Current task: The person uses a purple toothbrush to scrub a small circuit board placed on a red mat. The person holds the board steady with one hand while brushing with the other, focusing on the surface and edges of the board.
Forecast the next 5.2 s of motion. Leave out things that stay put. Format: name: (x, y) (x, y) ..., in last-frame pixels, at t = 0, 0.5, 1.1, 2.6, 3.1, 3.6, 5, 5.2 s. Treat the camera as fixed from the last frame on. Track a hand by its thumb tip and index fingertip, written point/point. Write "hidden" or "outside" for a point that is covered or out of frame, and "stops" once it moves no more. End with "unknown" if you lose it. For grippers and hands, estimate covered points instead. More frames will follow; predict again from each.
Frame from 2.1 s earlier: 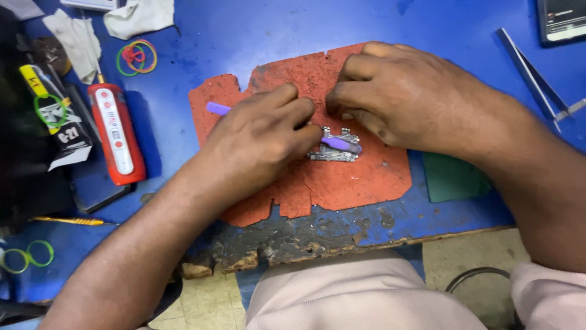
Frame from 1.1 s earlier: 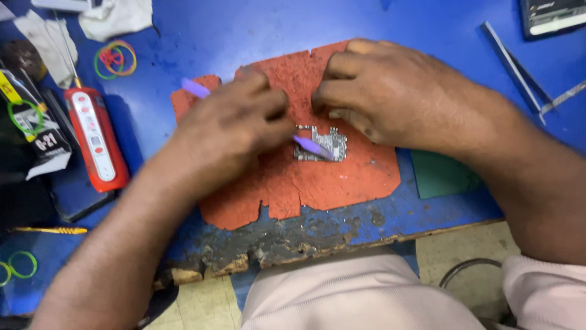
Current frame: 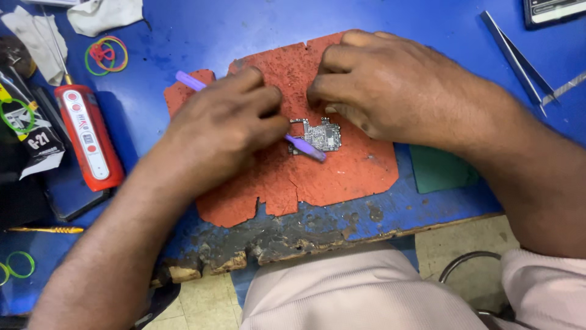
purple toothbrush: (256, 120) (266, 125) (291, 103) (379, 92) (357, 95) (343, 104) (338, 100) (354, 95)
small circuit board: (317, 137) (313, 130) (306, 132) (323, 123) (302, 128) stops
left hand: (273, 141)/(281, 134) (279, 144)/(286, 134) (270, 116)/(265, 107) (305, 151)/(302, 101) (288, 157)/(280, 105) (286, 156)/(277, 108) stops
right hand: (344, 115)/(318, 100) (348, 116)/(318, 102) (331, 115)/(317, 89) (417, 87)/(399, 79) (376, 107)/(359, 93) (360, 112)/(354, 98) (380, 102)/(357, 102) (380, 99)/(356, 98)

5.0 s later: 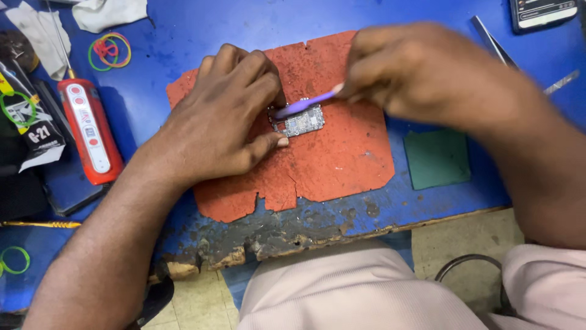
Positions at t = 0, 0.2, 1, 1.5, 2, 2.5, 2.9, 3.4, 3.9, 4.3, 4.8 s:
purple toothbrush: (334, 93) (350, 88) (340, 96) (333, 102) (345, 92) (330, 106) (337, 106) (359, 99) (335, 106) (329, 109) (350, 85)
left hand: (280, 145)/(272, 100) (281, 145)/(273, 99) (282, 144)/(272, 94) (257, 133)/(269, 102) (270, 116)/(269, 101) (271, 114)/(272, 101) (269, 115)/(272, 102) (269, 116)/(274, 99) (268, 114)/(271, 103) (266, 114)/(272, 101) (264, 115)/(273, 101)
right hand: (376, 95)/(353, 94) (375, 92)/(352, 91) (383, 94)/(360, 90) (380, 99)/(350, 97) (376, 94)/(353, 92) (388, 100)/(357, 101) (382, 106)/(355, 105) (396, 97)/(368, 97) (384, 103)/(353, 101) (379, 102)/(356, 100) (373, 86)/(345, 84)

